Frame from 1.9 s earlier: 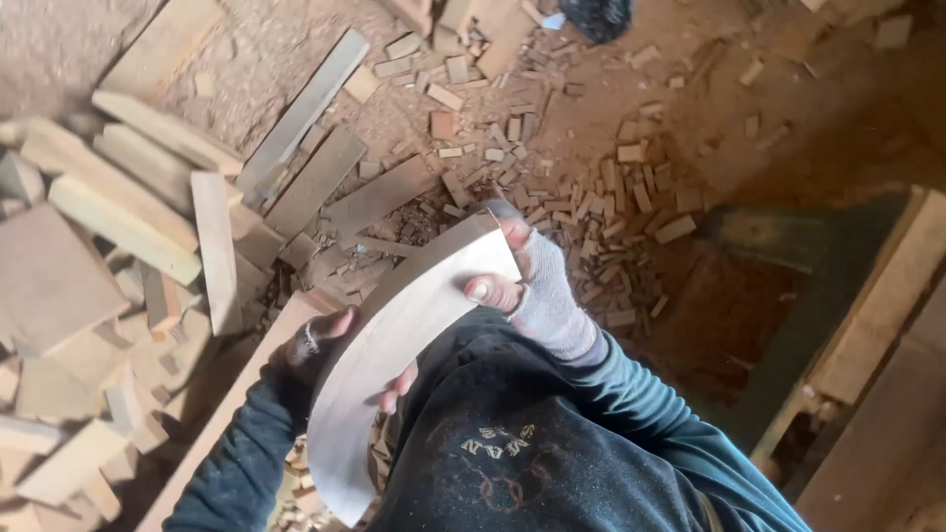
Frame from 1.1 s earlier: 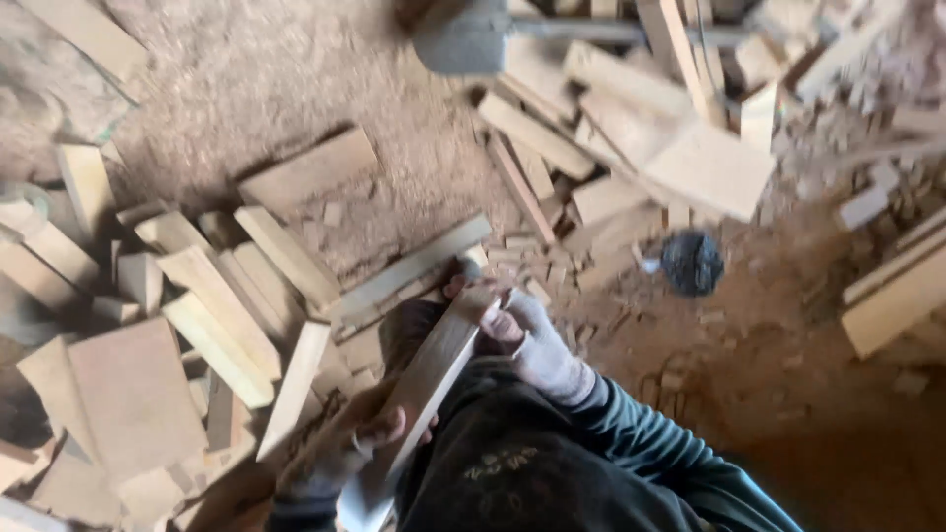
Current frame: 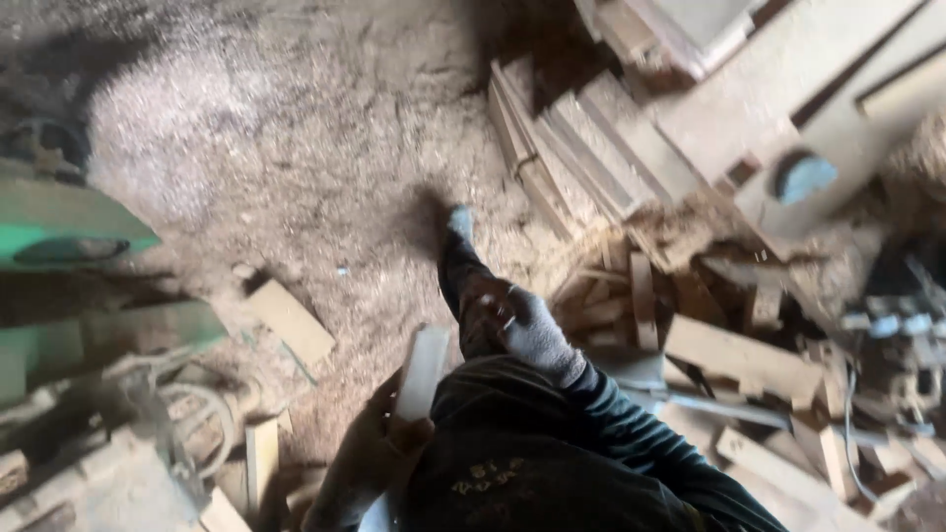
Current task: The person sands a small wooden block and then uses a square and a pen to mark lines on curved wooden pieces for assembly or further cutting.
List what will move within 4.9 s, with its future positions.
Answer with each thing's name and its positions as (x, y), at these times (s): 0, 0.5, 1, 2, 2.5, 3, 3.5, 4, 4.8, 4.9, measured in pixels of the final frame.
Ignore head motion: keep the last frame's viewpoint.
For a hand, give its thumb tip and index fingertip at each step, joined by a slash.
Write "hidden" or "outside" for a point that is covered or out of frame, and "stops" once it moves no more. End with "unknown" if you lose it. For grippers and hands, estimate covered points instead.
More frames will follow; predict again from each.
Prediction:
pale curved wooden piece: (414, 402) (333, 59) outside outside outside outside outside outside outside outside
left hand: (434, 421)/(410, 368) (358, 65)/(315, 47) outside outside outside outside outside outside outside outside
right hand: (483, 308)/(468, 284) outside outside outside outside outside outside outside outside outside

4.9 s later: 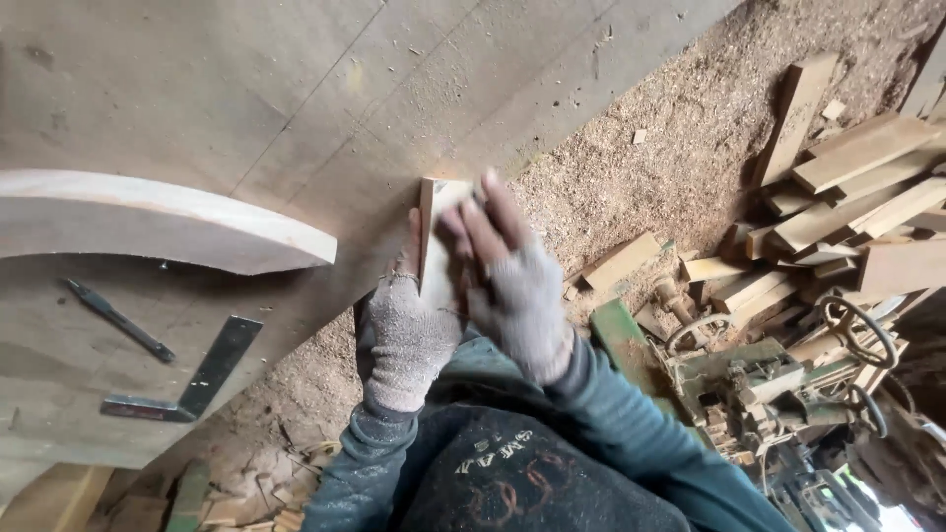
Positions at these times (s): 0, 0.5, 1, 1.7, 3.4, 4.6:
folded reddish sandpaper: (461, 214) (437, 196) (419, 181) (443, 197) (413, 184) (453, 175)
left hand: (456, 291)/(412, 221) (472, 275)/(428, 209) (458, 271)/(434, 213) (463, 272)/(401, 211) (419, 260)/(430, 213) (473, 266)/(430, 212)
right hand: (459, 240)/(458, 203) (442, 221)/(435, 182) (434, 213)/(420, 169) (479, 220)/(436, 193) (433, 216)/(415, 176) (468, 222)/(462, 175)

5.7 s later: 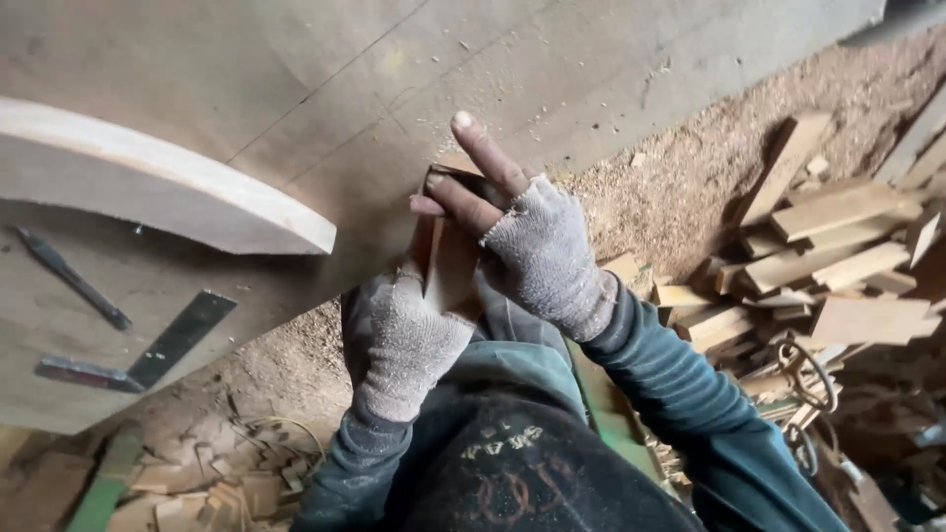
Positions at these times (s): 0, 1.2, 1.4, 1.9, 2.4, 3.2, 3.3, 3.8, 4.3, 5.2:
folded reddish sandpaper: (446, 189) (480, 214) (438, 198) (528, 239) (476, 182) (479, 184) (554, 96) (477, 228) (539, 100) (447, 185)
left hand: (474, 269)/(442, 221) (465, 279)/(424, 220) (472, 284)/(419, 217) (464, 281)/(416, 214) (462, 296)/(423, 217) (461, 298)/(417, 212) (465, 291)/(427, 213) (481, 281)/(427, 204) (464, 279)/(431, 215) (482, 278)/(448, 212)
right hand: (496, 232)/(445, 190) (511, 235)/(460, 206) (487, 222)/(436, 193) (524, 244)/(528, 222) (477, 237)/(483, 190) (494, 212)/(499, 170) (529, 155)/(548, 103) (485, 246)/(486, 206) (512, 168)/(520, 114) (462, 242)/(456, 189)

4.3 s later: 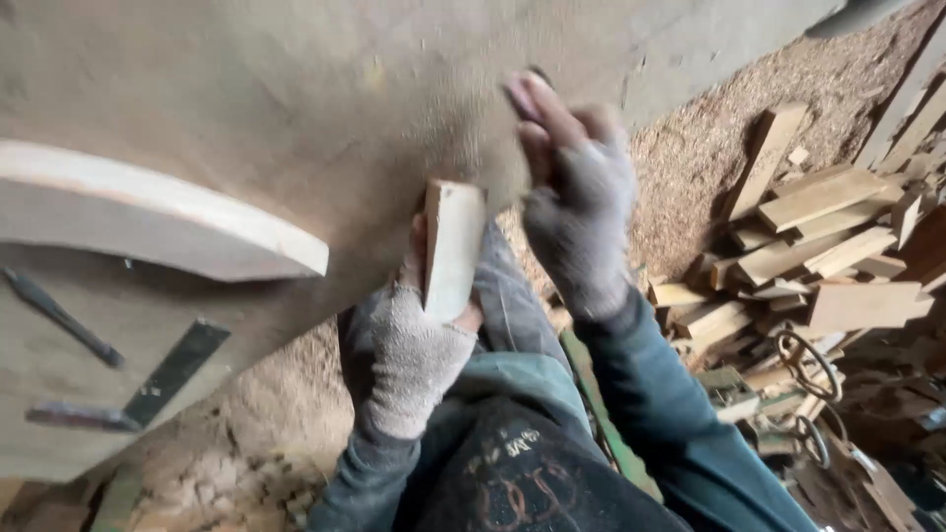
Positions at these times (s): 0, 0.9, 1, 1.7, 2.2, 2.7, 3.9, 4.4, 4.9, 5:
pale curved wooden piece: (449, 266) (440, 267) (441, 268) (442, 258) (444, 270) (445, 264) (447, 268) (415, 327) outside outside
folded reddish sandpaper: (523, 93) (436, 185) (444, 188) (476, 211) (455, 197) (452, 180) (460, 217) (507, 18) outside outside
left hand: (459, 279)/(421, 216) (477, 277)/(439, 212) (473, 279)/(447, 222) (458, 278)/(405, 212) (459, 285)/(410, 211) (470, 279)/(412, 206) (472, 275)/(416, 209) (446, 355)/(398, 269) outside outside
right hand: (501, 164)/(505, 109) (454, 242)/(446, 188) (461, 248)/(452, 179) (476, 252)/(471, 203) (482, 211)/(452, 180) (485, 210)/(454, 177) (466, 227)/(462, 191) (508, 66)/(515, 45) (480, 15)/outside outside

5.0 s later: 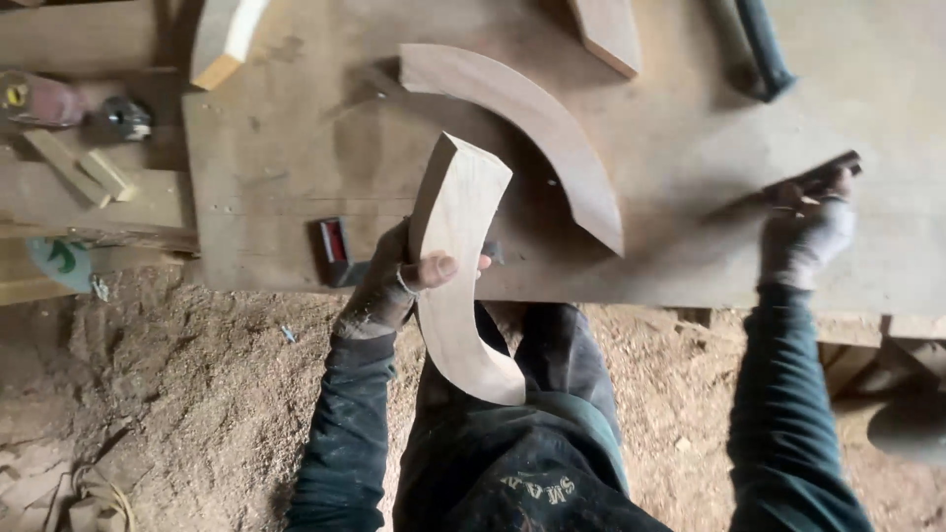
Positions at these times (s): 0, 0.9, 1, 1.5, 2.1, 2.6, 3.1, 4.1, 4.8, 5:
pale curved wooden piece: (451, 266) (289, 194) (287, 192) (232, 173) (247, 187) (247, 187) (240, 175) (252, 177) stops
folded reddish sandpaper: (813, 177) (540, 193) (456, 200) (364, 183) (363, 218) (336, 281) (344, 190) (349, 184) (356, 186) (359, 193)
left hand: (455, 264)/(464, 225) (308, 215)/(309, 185) (304, 212)/(317, 182) (316, 212)/(319, 184) (329, 214)/(323, 180) (341, 275)/(342, 253) (299, 198)/(299, 174) (301, 215)/(305, 177) stops
right hand: (828, 181)/(830, 161) (537, 187)/(539, 181) (458, 196)/(455, 196) (360, 182)/(368, 174) (351, 231)/(368, 222) (328, 278)/(334, 278) (344, 207)/(343, 179) (339, 199)/(342, 170) (361, 220)/(346, 170) (364, 220)/(347, 170)

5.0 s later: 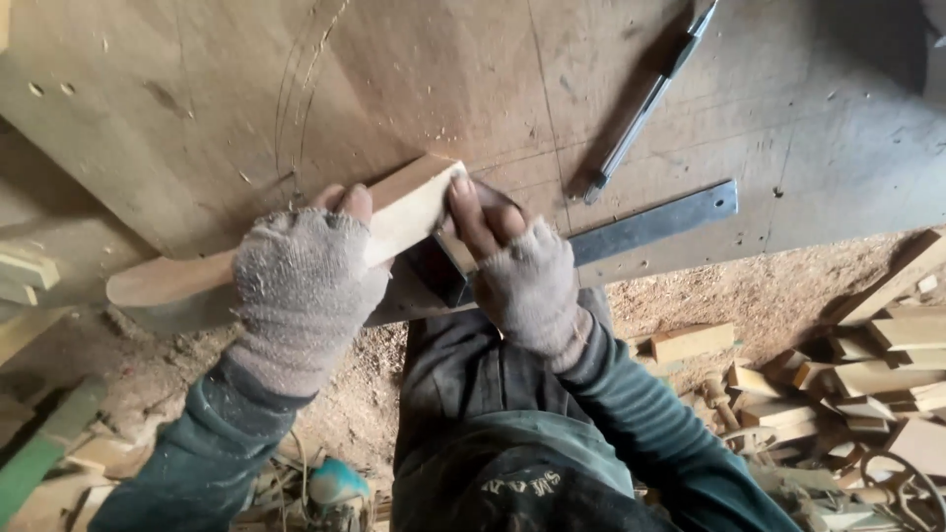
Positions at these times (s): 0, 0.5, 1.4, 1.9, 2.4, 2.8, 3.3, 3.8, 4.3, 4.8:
pale curved wooden piece: (273, 254) (274, 255) (270, 257) (274, 253) (268, 249) (269, 253) (243, 258) (160, 94) outside outside
folded reddish sandpaper: (480, 204) (476, 209) (468, 182) (480, 203) (480, 217) (464, 174) (876, 105) outside outside outside
curved wooden piece with rough saw marks: (936, 59) (936, 59) (936, 59) (936, 59) (936, 59) (936, 59) (936, 59) (936, 59) outside outside
left hand: (380, 257)/(357, 192) (365, 247)/(357, 193) (364, 237)/(355, 194) (371, 248)/(355, 193) (362, 241)/(353, 195) (354, 243)/(348, 207) (391, 259)/(336, 169) (152, 139)/(88, 71) outside (311, 84)/outside
right hand: (497, 238)/(453, 178) (499, 220)/(456, 174) (504, 231)/(460, 169) (502, 241)/(463, 183) (501, 242)/(460, 194) (491, 222)/(451, 153) (825, 126)/(883, 73) outside outside outside

